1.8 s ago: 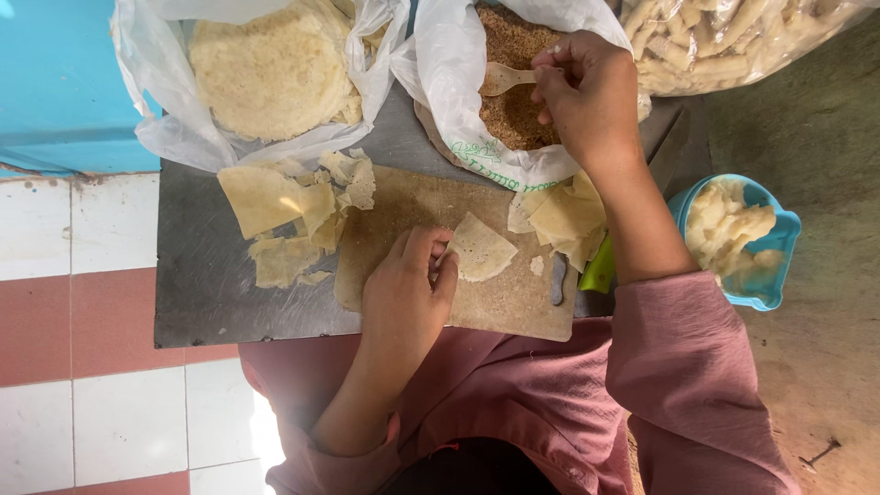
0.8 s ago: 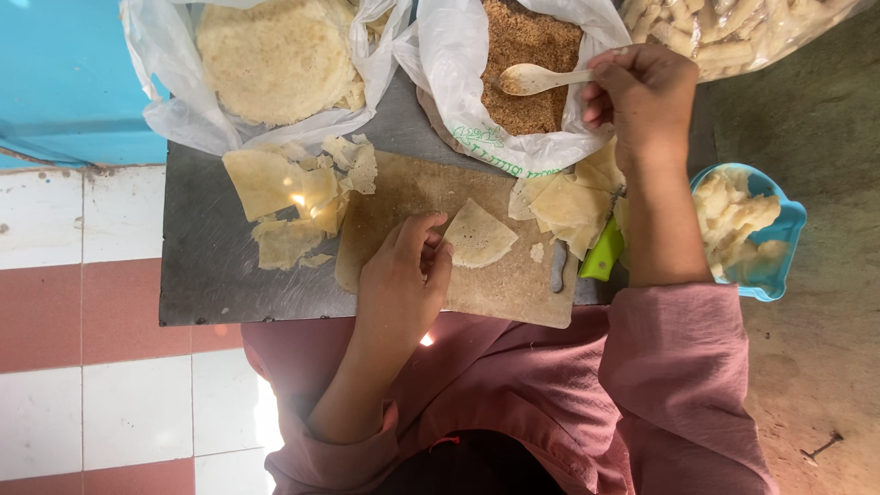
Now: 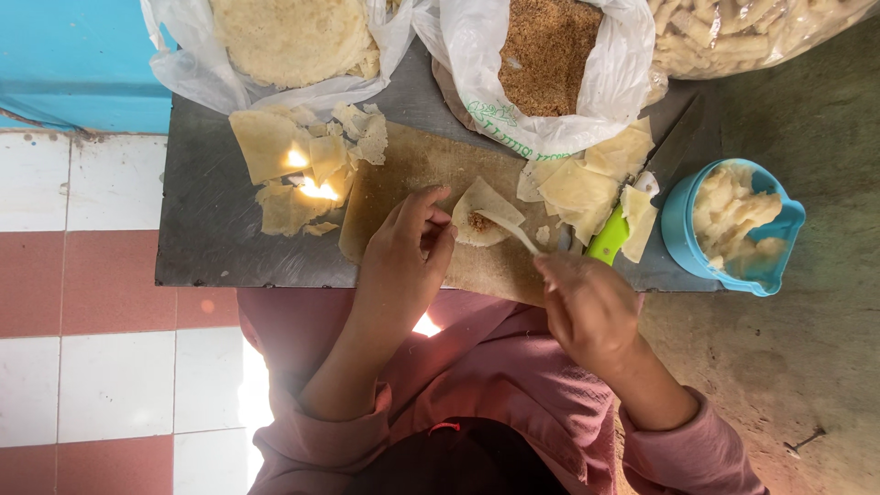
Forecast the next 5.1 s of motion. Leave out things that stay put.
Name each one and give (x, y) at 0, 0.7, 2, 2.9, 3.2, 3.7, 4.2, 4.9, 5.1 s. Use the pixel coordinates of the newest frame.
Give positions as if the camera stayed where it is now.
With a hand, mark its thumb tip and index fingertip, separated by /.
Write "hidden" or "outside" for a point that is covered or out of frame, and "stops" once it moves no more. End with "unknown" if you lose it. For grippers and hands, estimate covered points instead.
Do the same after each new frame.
small plastic spoon: (506, 226) (536, 89) stops
triangular pastry wrapper: (484, 213) (492, 212) (485, 206) (485, 196) (483, 203) (487, 194) (483, 190) (472, 175) (468, 172)
left hand: (450, 230)/(443, 192) (475, 229)/(468, 204) (477, 257)/(480, 224) (477, 223)/(472, 212) (469, 200)/(464, 197) (459, 225)/(466, 207) (472, 221)/(470, 171) (310, 158)/(279, 97) (281, 168)/(243, 111)
right hand: (548, 266)/(546, 259) (575, 138)/(598, 104) (500, 232)/(502, 217) (493, 227)/(498, 210) (494, 206)/(500, 193) (494, 217)/(493, 188) (494, 217)/(493, 178) (485, 190)/(485, 166) (480, 186)/(479, 162)

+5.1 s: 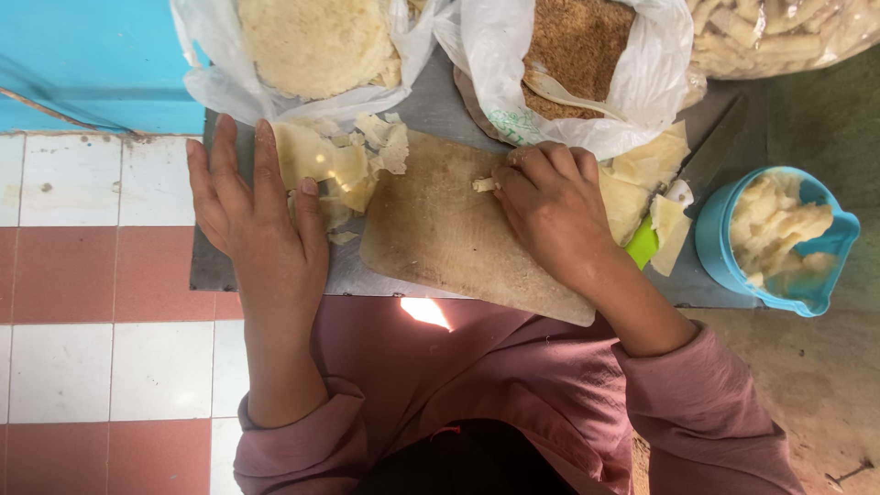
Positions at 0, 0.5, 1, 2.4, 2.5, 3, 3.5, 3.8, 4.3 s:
small plastic spoon: (560, 95) (560, 95) (560, 95) (560, 95) (560, 95) (560, 95) (560, 95) (565, 77) (559, 60)
triangular pastry wrapper: (303, 154) (303, 150) (439, 199) (505, 240) (504, 239) (483, 241) (497, 237) stops
left hand: (302, 183)/(266, 129) (341, 179)/(338, 175) (422, 199)/(427, 172) (474, 235)/(467, 222) (469, 235)/(463, 222) (462, 234)/(451, 218) (467, 229)/(454, 226) (470, 233)/(458, 233) (463, 240)/(460, 222)
right hand: (499, 198)/(499, 174) (860, 19)/outside (796, 16)/outside (789, 322)/(759, 293) (768, 315)/(739, 276) (514, 245)/(483, 193) (618, 98)/(633, 68) (610, 96)/(612, 51) (605, 35)/(598, 44)

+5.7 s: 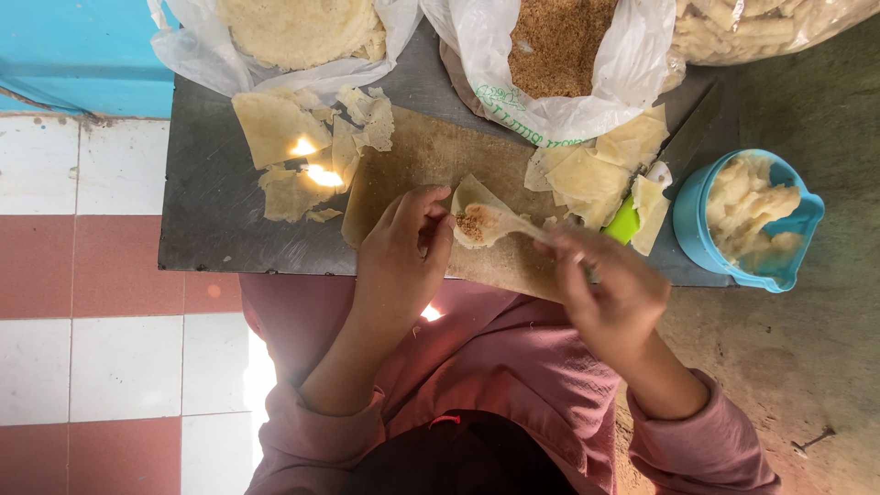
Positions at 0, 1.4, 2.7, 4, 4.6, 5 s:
small plastic spoon: (500, 223) (567, 51) stops
triangular pastry wrapper: (478, 210) (475, 215) (485, 199) (479, 195) (479, 190) (478, 186)
left hand: (451, 220)/(444, 192) (461, 223)/(457, 187) (474, 211)/(464, 199) (463, 221)/(462, 203) (447, 228)/(455, 173) (461, 229)/(458, 163)
right hand: (569, 243)/(560, 232) (493, 216)/(495, 177) (493, 218)/(501, 213) (492, 220)/(495, 204) (497, 208)/(495, 185) (497, 213)/(493, 177)

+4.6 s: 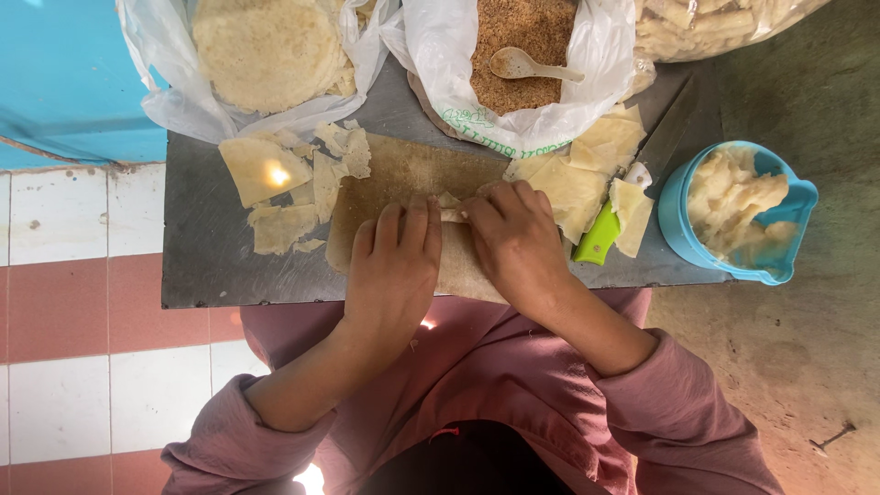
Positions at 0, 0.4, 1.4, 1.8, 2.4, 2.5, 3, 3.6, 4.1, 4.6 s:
triangular pastry wrapper: (451, 210) (449, 207) (440, 189) (572, 20) hidden hidden hidden hidden hidden hidden
triangular pastry wrapper: (261, 169) (261, 169) (261, 169) (261, 169) (269, 168) (263, 170) (416, 210) (448, 212) (421, 209) (465, 210)
torn pastry scrap: hidden hidden hidden hidden hidden hidden hidden (437, 170) (531, 166) hidden
left hand: (423, 249)/(425, 197) (437, 249)/(427, 186) (326, 199)/(281, 103) (267, 176)/(194, 102) (230, 161)/(216, 149) (219, 151)/(209, 144) (372, 191)/(358, 179) (433, 211)/(435, 199) (390, 215)/(388, 212) (457, 237)/(456, 224)
right hand: (471, 225)/(465, 204) (470, 231)/(462, 197) (457, 204)/(455, 186) (639, 44)/(646, 21) (667, 48)/outside (585, 101)/(596, 46) (430, 194)/(422, 181) (463, 193)/(461, 189) (566, 167)/(575, 165) (565, 218)/(565, 192)

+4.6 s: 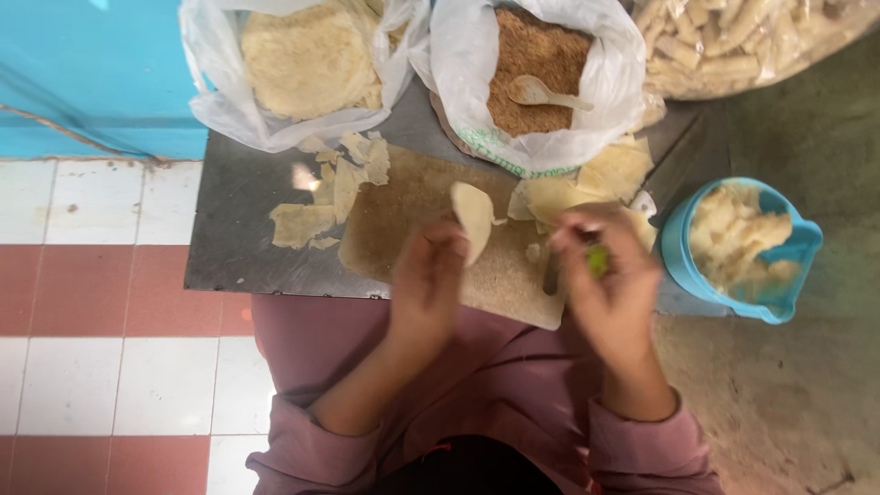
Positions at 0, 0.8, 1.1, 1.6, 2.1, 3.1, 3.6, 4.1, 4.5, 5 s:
triangular pastry wrapper: (472, 220) (544, 230) (568, 217) (551, 220) (567, 225) (542, 252) (531, 229) (493, 221) (485, 227) (490, 233)
pale pastry wrapper piece: hidden hidden hidden hidden hidden hidden (467, 223) (387, 146) (395, 148) (395, 148)
left hand: (461, 244)/(462, 232) (546, 260)/(556, 232) (561, 249)/(559, 213) (537, 263)/(536, 225) (560, 244)/(560, 211) (522, 273)/(531, 260) (424, 216)/(439, 212) (374, 168)/(355, 141) (480, 216)/(490, 200) (473, 208)/(484, 171)
right hand: (564, 234)/(564, 209) (569, 261)/(571, 240) (567, 257)/(572, 239) (563, 254)/(570, 235) (584, 252)/(583, 231) (556, 275)/(575, 243) (578, 242)/(579, 232) (532, 229)/(538, 208) (641, 264)/(653, 232) (717, 295)/(740, 283)

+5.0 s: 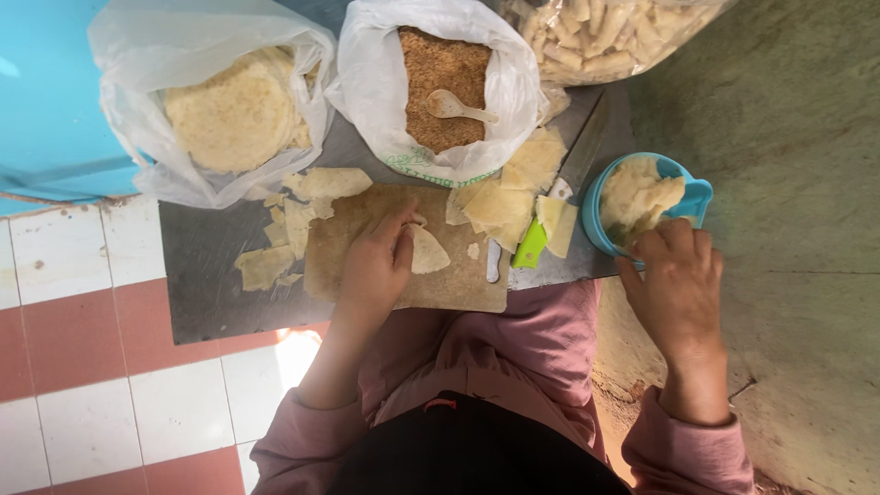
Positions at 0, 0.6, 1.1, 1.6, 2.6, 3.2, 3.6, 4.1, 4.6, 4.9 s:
small plastic spoon: (458, 107) (458, 107) (458, 107) (458, 107) (451, 106) (452, 105) (473, 133) (417, 251) (457, 154) (452, 106)
triangular pastry wrapper: (428, 250) (393, 252) (381, 244) (421, 243) (436, 237) (408, 235) stops
left hand: (408, 235)/(411, 201) (381, 249)/(352, 203) (377, 239)/(369, 208) (400, 247)/(386, 217) (415, 232)/(411, 227) (381, 239)/(378, 229) (376, 247)/(372, 243) (376, 253)/(374, 246) (385, 256)/(390, 242) (388, 256)/(384, 237)
right hand: (623, 265)/(638, 253) (416, 226)/(387, 186) (546, 211)/(538, 164) (475, 249)/(455, 210) (484, 119)/(486, 107) (486, 84)/(477, 84) (518, 122)/(510, 123) (458, 252)/(450, 243) (500, 157)/(494, 150) (462, 129)/(462, 67)

